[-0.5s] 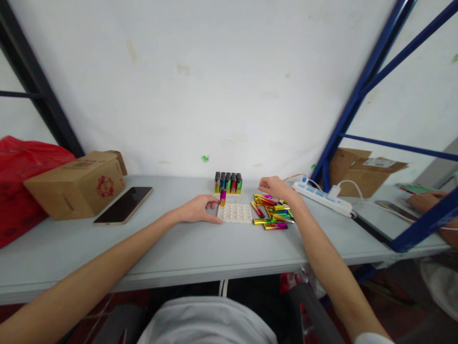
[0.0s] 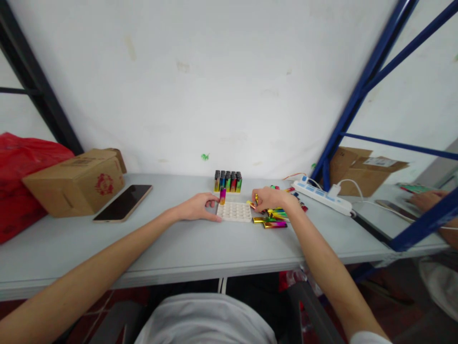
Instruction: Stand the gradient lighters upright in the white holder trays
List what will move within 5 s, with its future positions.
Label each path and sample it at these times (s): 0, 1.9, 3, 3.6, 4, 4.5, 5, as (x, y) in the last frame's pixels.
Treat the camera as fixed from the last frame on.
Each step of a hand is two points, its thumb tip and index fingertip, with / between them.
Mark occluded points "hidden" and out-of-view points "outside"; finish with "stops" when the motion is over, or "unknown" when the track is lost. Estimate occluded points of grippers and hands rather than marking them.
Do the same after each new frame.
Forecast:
red-gold gradient lighter: (255, 200) (240, 187) (222, 198) stops
silver-gold gradient lighter: hidden hidden hidden hidden (280, 205) (269, 187) (247, 185)
right hand: (257, 211)/(254, 203) (241, 174)/(234, 189) (217, 198)/(229, 200) (269, 197)/(271, 196) (284, 210)/(280, 205) (271, 191)/(270, 188) (248, 181)/(246, 180)

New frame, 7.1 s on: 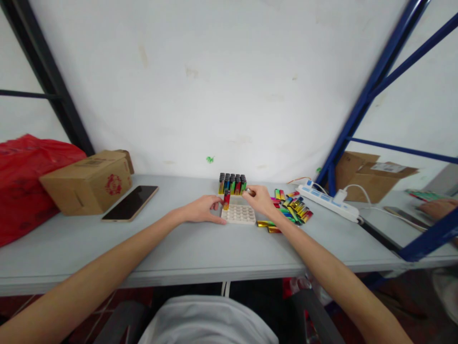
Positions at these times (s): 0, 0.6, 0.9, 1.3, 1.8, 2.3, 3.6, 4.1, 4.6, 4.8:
silver-gold gradient lighter: (250, 193) (236, 204) (229, 204) stops
silver-gold gradient lighter: hidden hidden hidden hidden hidden hidden (297, 204) (259, 174) (242, 191) (242, 191)
right hand: (244, 193)/(253, 198) (234, 194)/(245, 203) (228, 198)/(238, 205) (232, 194)/(242, 204) (273, 192)/(280, 194) (265, 192)/(266, 195) (295, 204)/(303, 211) (253, 173)/(252, 171) (241, 174)/(245, 193) (239, 179)/(246, 194)

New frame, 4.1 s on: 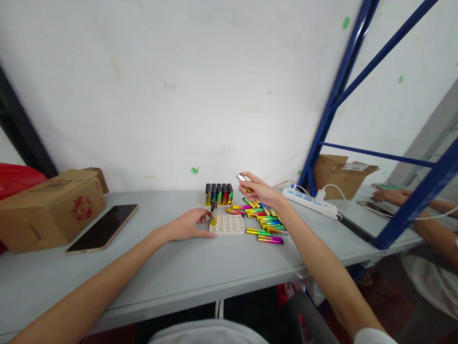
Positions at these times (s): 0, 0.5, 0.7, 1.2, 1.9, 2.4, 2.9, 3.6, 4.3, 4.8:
silver-gold gradient lighter: (245, 183) (229, 201) (229, 201) (229, 202) (220, 218) (214, 221) stops
green-gold gradient lighter: hidden hidden hidden hidden hidden hidden hidden (255, 208) (235, 197) (238, 196)
right hand: (238, 182)/(237, 180) (227, 184)/(232, 203) (226, 189)/(233, 204) (226, 191)/(231, 205) (214, 209)/(221, 211) (210, 220)/(217, 220) (243, 190)/(247, 195) (257, 213)/(253, 212) (237, 193)/(234, 189) (233, 190)/(230, 193)

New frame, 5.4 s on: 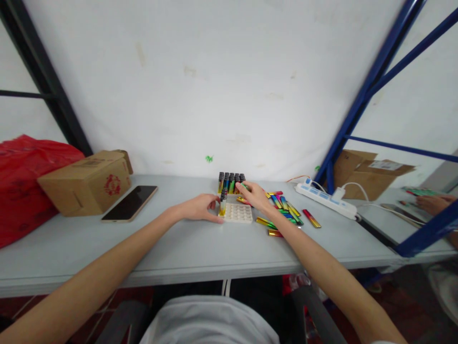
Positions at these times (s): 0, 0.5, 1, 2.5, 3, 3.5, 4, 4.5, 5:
green-gold gradient lighter: (248, 187) (246, 189) (245, 189) (225, 206) (225, 209) (217, 207) stops
purple-gold gradient lighter: (252, 197) (252, 197) (252, 197) (252, 197) (252, 197) (254, 190) (248, 185) (244, 191) (243, 191)
right hand: (237, 184)/(243, 194) (238, 188)/(245, 196) (238, 188)/(244, 195) (221, 212)/(235, 214) (263, 184)/(263, 186) (255, 194)/(255, 191) (245, 179)/(246, 182) (235, 187)/(245, 198) (234, 187)/(244, 197)

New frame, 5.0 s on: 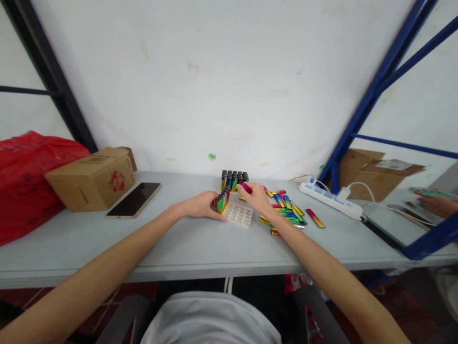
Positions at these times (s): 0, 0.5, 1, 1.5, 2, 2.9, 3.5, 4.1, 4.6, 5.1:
purple-gold gradient lighter: (247, 189) (244, 185) (233, 198) stops
red-gold gradient lighter: (243, 199) (243, 199) (243, 199) (243, 199) (250, 193) (248, 187) (249, 189) (247, 190) (242, 196) (230, 200)
right hand: (238, 185)/(247, 196) (238, 184)/(242, 192) (232, 192)/(239, 200) (248, 186)/(248, 191) (249, 195)/(252, 193) (245, 177)/(244, 186) (246, 179)/(251, 193) (244, 179)/(247, 194) (237, 185)/(240, 191) (233, 196)/(235, 198)

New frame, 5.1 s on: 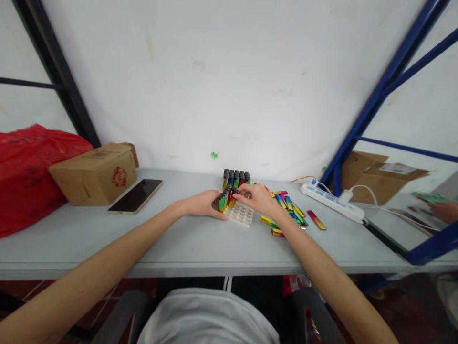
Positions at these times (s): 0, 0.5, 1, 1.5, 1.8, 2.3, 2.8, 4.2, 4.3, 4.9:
green-gold gradient lighter: hidden hidden hidden (260, 188) (254, 190) (261, 182) (258, 179) (248, 187) (246, 187) (236, 202)
right hand: (235, 195)/(236, 197) (235, 195)/(237, 196) (242, 187)/(247, 193) (261, 191)/(263, 190) (254, 192)/(258, 191) (265, 187)/(260, 180) (249, 177)/(253, 182) (240, 186)/(243, 193) (239, 185)/(241, 189) (231, 195)/(236, 198)

